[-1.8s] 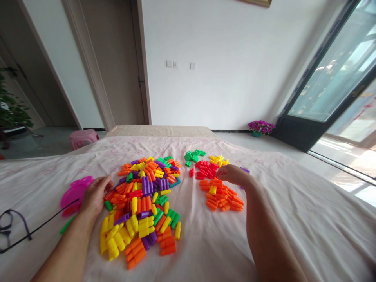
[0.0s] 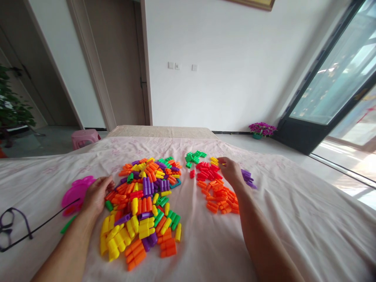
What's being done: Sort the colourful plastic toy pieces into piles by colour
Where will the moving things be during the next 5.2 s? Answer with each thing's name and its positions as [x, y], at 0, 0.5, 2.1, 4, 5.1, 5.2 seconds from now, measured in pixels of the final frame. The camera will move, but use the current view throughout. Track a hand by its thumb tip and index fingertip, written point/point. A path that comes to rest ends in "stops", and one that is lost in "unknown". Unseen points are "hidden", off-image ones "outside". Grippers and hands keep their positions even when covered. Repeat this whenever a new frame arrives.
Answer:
small purple block: hidden hidden hidden [178, 171] [182, 176] [197, 170]
right hand: [220, 165]/[217, 160] [180, 182]/[173, 179] unknown

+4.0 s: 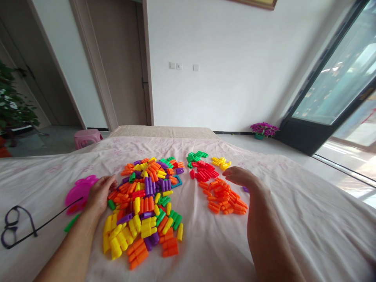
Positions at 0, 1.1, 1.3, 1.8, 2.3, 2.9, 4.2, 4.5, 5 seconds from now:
small purple block: [180, 171] [183, 176] [199, 170] hidden hidden hidden hidden hidden hidden
orange block: [173, 180] [173, 180] [173, 180] [173, 180] [173, 180] [173, 180] [173, 180] [172, 177] [199, 171]

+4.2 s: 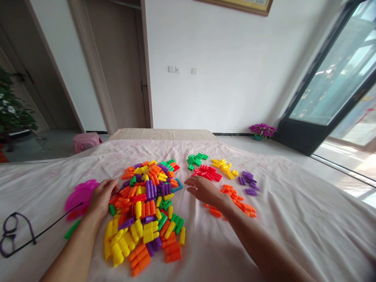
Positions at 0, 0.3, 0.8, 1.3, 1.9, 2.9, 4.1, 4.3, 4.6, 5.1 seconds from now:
orange block: [174, 183] [173, 180] [200, 173] hidden hidden hidden hidden hidden hidden hidden
right hand: [189, 188]/[185, 185] [175, 184]/[172, 181] [200, 176]/[200, 177] [223, 178]/[223, 178] [176, 175]/[174, 174] [207, 173]/[207, 176] [194, 168]/[191, 166] [213, 174]/[212, 178] [205, 174]/[203, 176] [178, 176]/[176, 171]

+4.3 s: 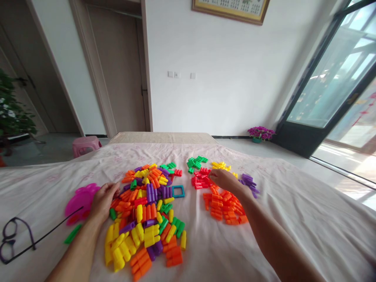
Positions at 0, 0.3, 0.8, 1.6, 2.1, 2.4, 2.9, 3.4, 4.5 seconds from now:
yellow single peg: hidden hidden hidden [163, 181] [162, 180] [178, 175] [223, 165] hidden hidden
yellow single peg: [169, 201] [169, 201] [169, 201] [169, 201] [169, 201] [169, 201] [169, 201] [168, 201] [217, 166]
right hand: [213, 176]/[212, 180] [206, 177]/[203, 179] [179, 179]/[176, 174] [194, 174]/[190, 169] [163, 182]/[163, 178] [179, 177]/[178, 174] [222, 167]/[221, 161] [174, 203]/[171, 198] [220, 168]/[218, 168]

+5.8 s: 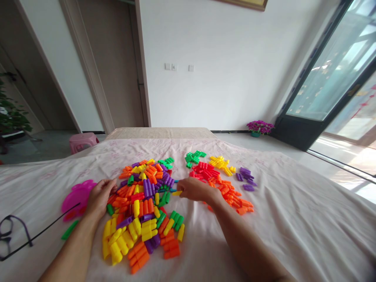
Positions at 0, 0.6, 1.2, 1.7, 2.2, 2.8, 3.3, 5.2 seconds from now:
yellow single peg: [177, 193] [218, 160] hidden hidden hidden hidden hidden hidden
yellow single peg: [169, 226] [169, 226] [169, 226] [185, 190] [217, 161] hidden hidden hidden
yellow single peg: [181, 232] [181, 232] [181, 232] [181, 232] [181, 232] [180, 235] [188, 219] hidden
right hand: [182, 197]/[179, 193] [219, 164]/[217, 159] [173, 229]/[167, 220] [189, 192]/[190, 190] [219, 165]/[216, 161] [182, 236]/[174, 235] [191, 222]/[188, 217] [224, 167]/[220, 164]

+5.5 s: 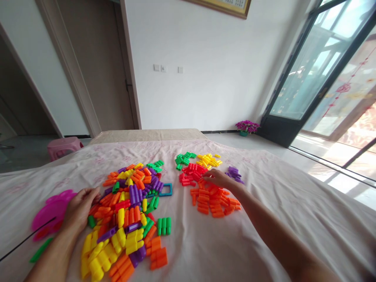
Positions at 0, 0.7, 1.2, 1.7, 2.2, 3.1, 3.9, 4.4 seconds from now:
green double block: [153, 204] [153, 204] [153, 204] [153, 205] [165, 187] hidden hidden hidden
green triple block: [164, 226] [164, 226] [164, 226] [164, 226] [164, 226] [163, 226] [181, 167] [180, 165]
right hand: [207, 178]/[205, 178] [211, 171]/[206, 169] [203, 172]/[197, 167] [161, 205]/[150, 203] [169, 189]/[167, 186] [169, 225]/[161, 214] [182, 172]/[182, 170] [168, 187]/[163, 185]

